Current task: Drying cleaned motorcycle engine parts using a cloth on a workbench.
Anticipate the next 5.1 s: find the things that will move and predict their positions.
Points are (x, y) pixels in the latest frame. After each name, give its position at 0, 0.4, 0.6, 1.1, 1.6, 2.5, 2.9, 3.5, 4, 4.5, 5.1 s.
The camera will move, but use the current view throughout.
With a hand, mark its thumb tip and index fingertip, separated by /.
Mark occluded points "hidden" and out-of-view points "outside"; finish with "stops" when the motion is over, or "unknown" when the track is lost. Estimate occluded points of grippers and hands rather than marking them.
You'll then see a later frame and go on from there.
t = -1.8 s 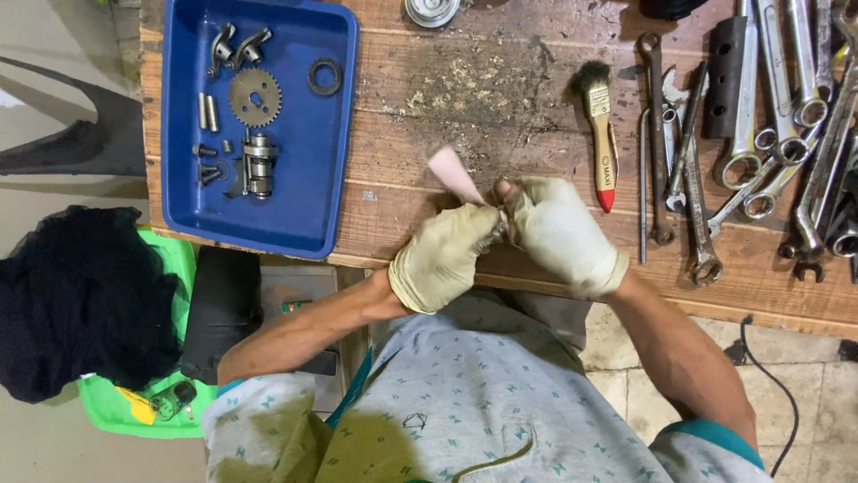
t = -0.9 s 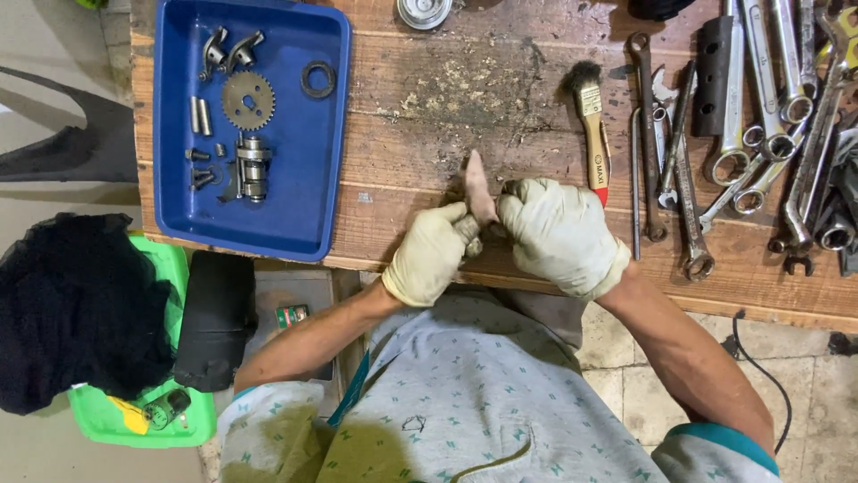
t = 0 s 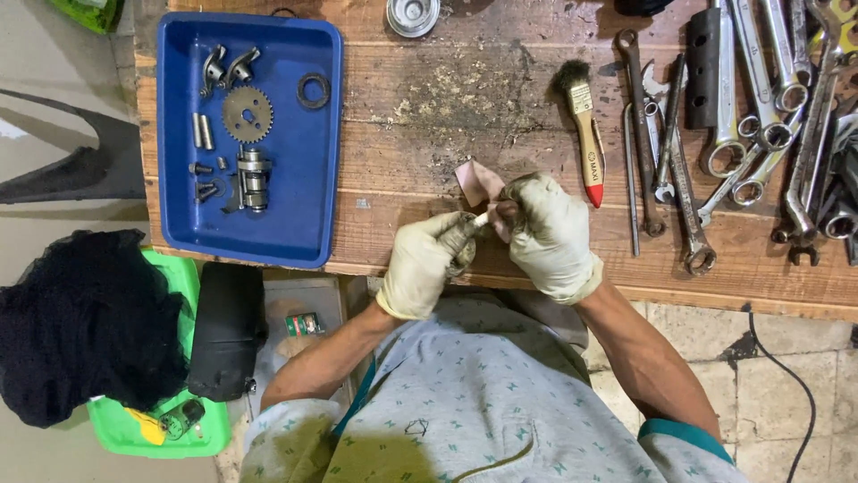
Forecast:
pink cloth rag: (483, 188) (491, 204) (501, 194) (472, 185) (499, 248) (517, 250) (520, 249) (519, 243) (542, 212) (520, 236) (529, 244)
spark plug: (476, 223) (478, 224) (484, 232) (486, 233) (488, 234) (502, 234) (508, 234) (507, 235) (503, 238) (494, 235) (528, 209)
left hand: (474, 220)/(477, 226) (472, 222)/(474, 219) (483, 223)/(473, 245) (478, 220)/(473, 238) (497, 235)/(494, 230) (503, 236)/(508, 217) (496, 230)/(503, 218) (509, 233)/(509, 216) (468, 240)/(494, 228) (472, 233)/(484, 219) (488, 197)/(445, 150)
right hand: (494, 200)/(501, 205) (498, 198)/(507, 230) (511, 201)/(514, 206) (512, 221)/(498, 213) (493, 239)/(504, 240) (519, 243)/(518, 226) (524, 246)/(525, 221) (519, 234)/(525, 227) (565, 199)/(549, 206) (509, 209)/(508, 219) (516, 210)/(519, 208)

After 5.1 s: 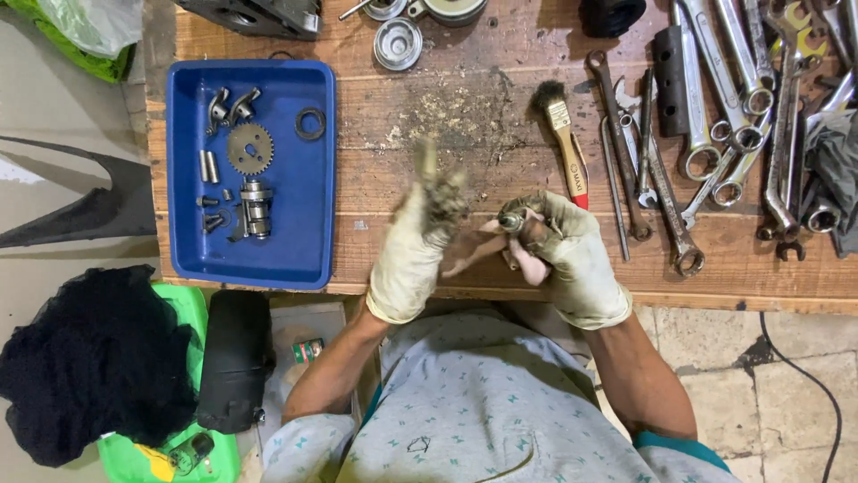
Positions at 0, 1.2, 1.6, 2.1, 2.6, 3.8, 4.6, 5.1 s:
pink cloth rag: (516, 252) (487, 233) (483, 232) (474, 242) (485, 231) (500, 229) (491, 241) (501, 247)
spark plug: (513, 219) hidden hidden hidden hidden hidden hidden (499, 232)
left hand: (470, 208)/(431, 168) (471, 226)/(470, 219) (485, 225)/(476, 211) (485, 230)/(482, 248) (472, 230)/(487, 226) (488, 247)/(486, 218) (493, 230)/(501, 229) (473, 253)/(480, 239)
right hand: (502, 221)/(505, 218) (502, 231)/(504, 236) (505, 219)/(503, 219) (526, 241)/(500, 227) (515, 228)/(507, 223) (500, 214)/(506, 230) (500, 212)/(504, 225) (520, 214)/(523, 225)

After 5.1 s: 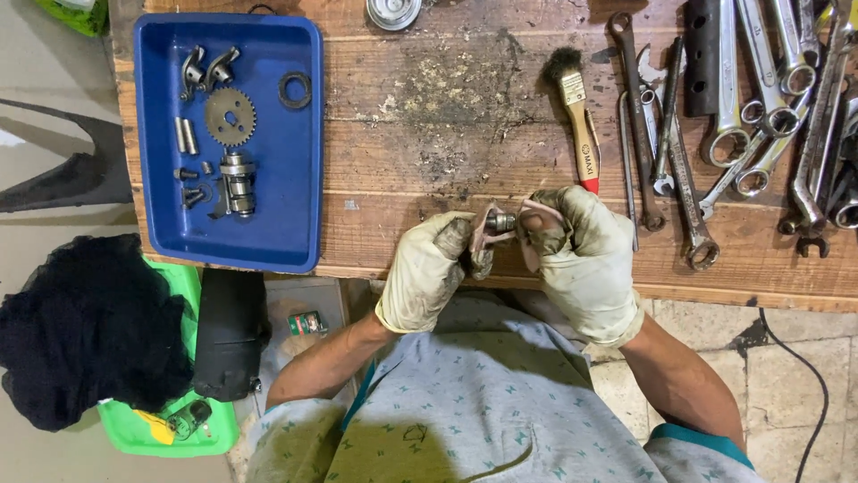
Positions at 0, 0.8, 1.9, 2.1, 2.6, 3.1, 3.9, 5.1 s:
pink cloth rag: (503, 236) (522, 241) (520, 225) (515, 222) (501, 207) (499, 211) (498, 219) (511, 225)
spark plug: (501, 221) hidden (506, 223) (509, 224) (501, 219) (508, 224) (523, 215) hidden
left hand: (472, 241)/(480, 225) (511, 236)/(509, 242) (497, 209)/(500, 209) (496, 210)/(492, 216) (479, 190)/(490, 202) (504, 214)/(499, 205) (511, 217)/(495, 213) (488, 217)/(488, 221)
right hand: (525, 202)/(528, 215) (527, 244)/(527, 238) (525, 219)/(528, 217) (525, 233)/(532, 224) (518, 213)/(528, 213) (525, 245)/(517, 224) (531, 210)/(534, 203) (511, 191)/(515, 191)

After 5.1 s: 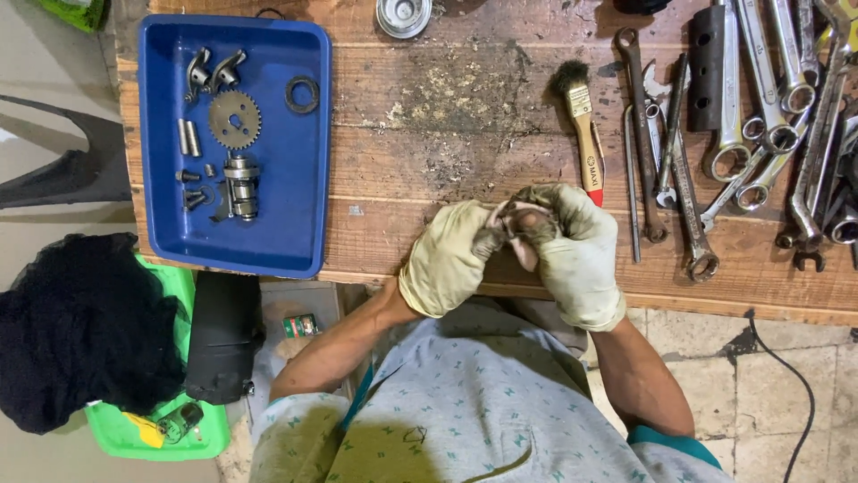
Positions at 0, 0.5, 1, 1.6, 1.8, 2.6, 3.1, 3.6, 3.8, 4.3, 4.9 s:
pink cloth rag: (516, 235) (508, 226) (501, 218) (509, 252) (514, 234) (500, 226) (515, 242) (534, 256) (540, 261) (552, 265) (536, 243)
spark plug: hidden hidden (485, 217) (496, 224) (489, 213) (488, 222) (487, 228) (492, 234) (492, 247) (493, 228) (498, 213)
left hand: (493, 227)/(493, 231) (487, 213)/(492, 238) (491, 210)/(501, 218) (507, 214)/(514, 249) (487, 213)/(456, 254) (497, 220)/(503, 217) (502, 216)/(497, 241) (497, 220)/(497, 233) (499, 233)/(498, 250) (492, 222)/(492, 228) (502, 212)/(503, 213)
right hand: (517, 202)/(521, 202) (517, 210)/(510, 190) (520, 189)/(519, 191) (489, 216)/(499, 212) (493, 208)/(495, 212) (515, 190)/(511, 221) (507, 211)/(505, 218) (519, 217)/(519, 222) (520, 216)/(512, 219) (545, 210)/(539, 217) (528, 204)/(532, 220)

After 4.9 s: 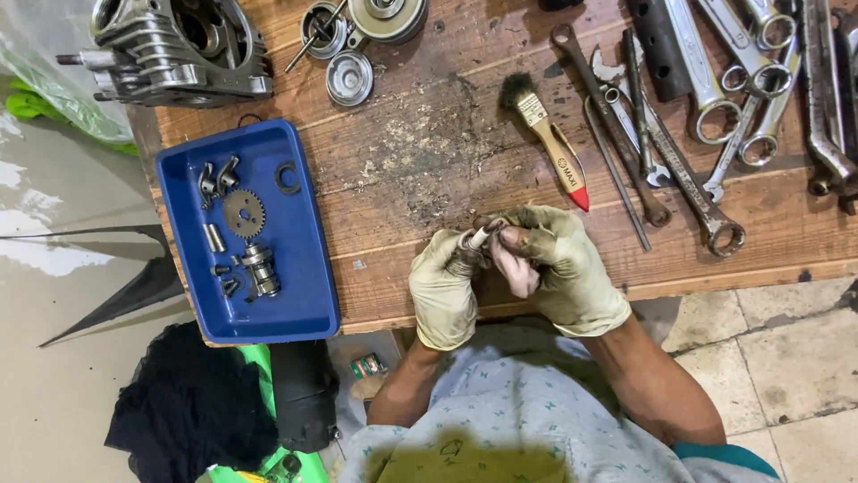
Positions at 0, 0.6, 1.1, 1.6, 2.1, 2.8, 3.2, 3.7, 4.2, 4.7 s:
pink cloth rag: (513, 264) (529, 264) (519, 279) (516, 274) (532, 254) (488, 252) (508, 227) (474, 249) (475, 242) (473, 253)
spark plug: (476, 240) (487, 243) (480, 259) (485, 240) (488, 239) (477, 225) (474, 227) (465, 221) (456, 216) (457, 207)
left hand: (478, 239)/(481, 238) (493, 237)/(500, 249) (477, 250)/(480, 268) (491, 234)/(489, 243) (496, 242)/(497, 252) (478, 232)/(489, 244) (476, 233)/(486, 248) (480, 227)/(489, 234) (477, 231)/(477, 236) (475, 232)/(480, 252)
right hand: (496, 227)/(504, 243) (499, 235)/(499, 230) (496, 254)/(513, 276) (496, 235)/(503, 249) (509, 217)/(498, 226) (476, 236)/(479, 231) (481, 217)/(484, 227) (444, 249)/(455, 228) (465, 189)/(458, 205) (465, 206)/(465, 208)

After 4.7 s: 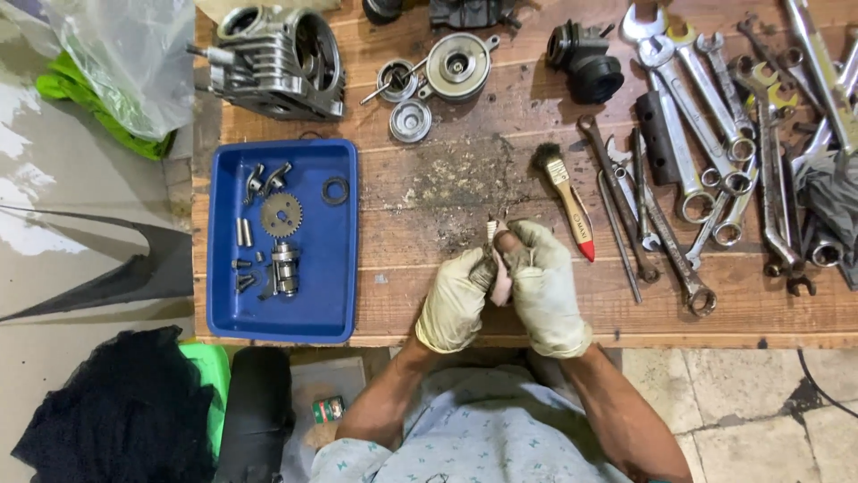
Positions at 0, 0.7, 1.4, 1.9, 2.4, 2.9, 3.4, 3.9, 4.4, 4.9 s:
pink cloth rag: (501, 275) (491, 254) (502, 254) (494, 239) (488, 251) (486, 249) (501, 251) (489, 236) (466, 237) (439, 256)
spark plug: (491, 236) (451, 215) (485, 224) (497, 196) (515, 67) (508, 59) (510, 67) stops
left hand: (505, 258)/(507, 276) (463, 237)/(457, 244) (487, 251)/(477, 244) (465, 225)/(454, 234) (460, 235)/(460, 227) (464, 236)/(464, 236) (489, 253)/(482, 246) (510, 272)/(505, 234) (283, 290)/(275, 265) (274, 210)/(248, 209)
right hand: (502, 233)/(500, 236) (490, 261)/(489, 250) (501, 219)/(492, 197) (521, 196)/(506, 190) (558, 86)/(555, 82) (539, 88)/(540, 77) (510, 260)/(490, 198) (493, 252)/(497, 225) (473, 275)/(468, 241) (446, 252)/(424, 257)

